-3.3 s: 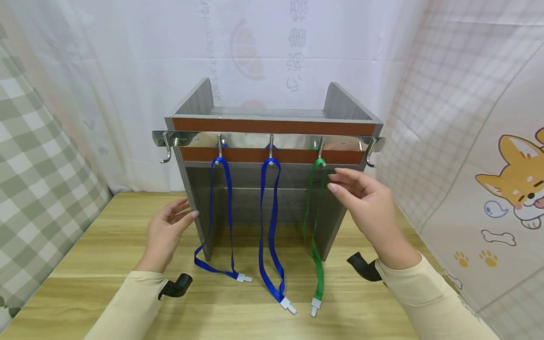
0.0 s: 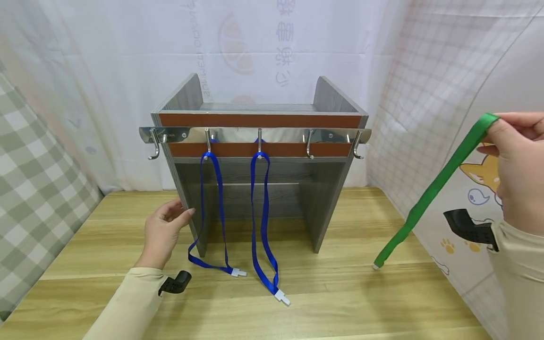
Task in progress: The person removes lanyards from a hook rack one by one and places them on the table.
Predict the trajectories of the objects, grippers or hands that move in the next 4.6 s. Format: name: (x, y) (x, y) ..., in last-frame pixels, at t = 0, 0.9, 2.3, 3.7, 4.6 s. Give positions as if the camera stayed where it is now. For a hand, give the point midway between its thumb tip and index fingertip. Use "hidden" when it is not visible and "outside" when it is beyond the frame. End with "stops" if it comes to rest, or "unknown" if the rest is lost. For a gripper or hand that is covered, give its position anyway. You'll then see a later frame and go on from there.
green lanyard: (434, 192) (400, 223) (363, 255) (356, 257) (356, 257)
right hand: (497, 114) (454, 180) (371, 237) (363, 231) (330, 198)

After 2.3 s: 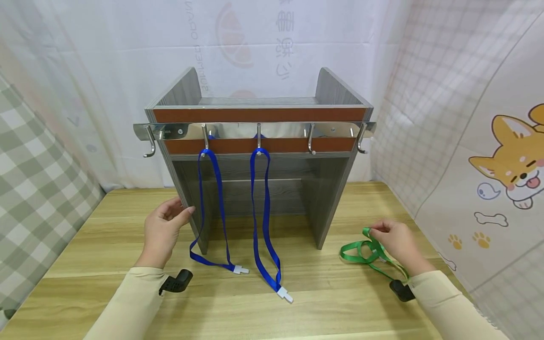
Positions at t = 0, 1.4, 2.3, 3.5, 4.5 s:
blue lanyard: (265, 227) (265, 227) (265, 227) (266, 228) (299, 206)
right hand: (375, 233) (367, 227) (333, 194) (271, 155) (320, 115)

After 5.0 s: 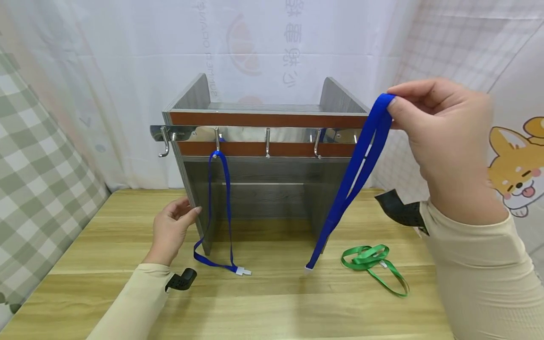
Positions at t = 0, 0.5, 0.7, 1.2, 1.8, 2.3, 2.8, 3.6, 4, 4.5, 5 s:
blue lanyard: hidden (364, 200) (349, 207) (334, 216) (336, 238) (329, 255) (314, 266) (315, 273) (318, 278) (320, 279) (317, 286)

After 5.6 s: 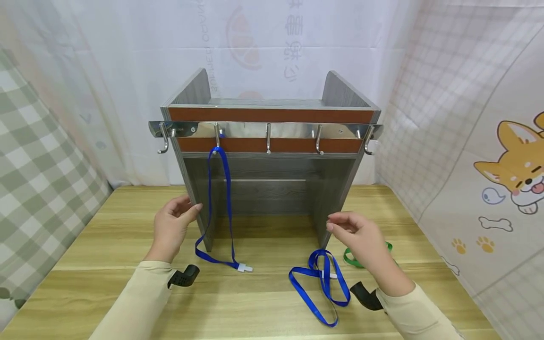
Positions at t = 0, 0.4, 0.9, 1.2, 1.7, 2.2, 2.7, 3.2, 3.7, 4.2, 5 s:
blue lanyard: (221, 217) (221, 217) (221, 217) (221, 217) (221, 217) (222, 217) (232, 207) (254, 217) (240, 231) (246, 250) (244, 260)
right hand: (334, 223) (309, 204) (268, 183) (246, 175) (225, 162) (225, 154) (235, 132) (260, 137) (244, 168) (257, 188) (248, 213)

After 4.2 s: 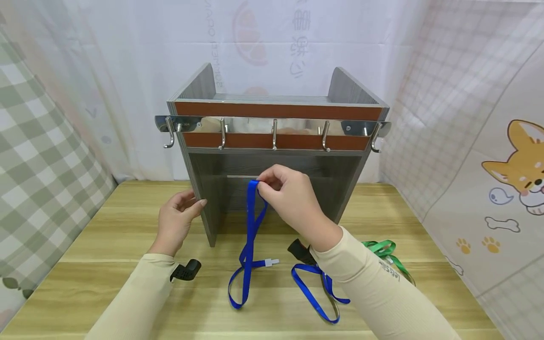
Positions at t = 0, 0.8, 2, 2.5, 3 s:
blue lanyard: (250, 246) (247, 255) (243, 273) stops
right hand: (262, 184) (252, 209) (246, 260) (244, 266) (242, 263)

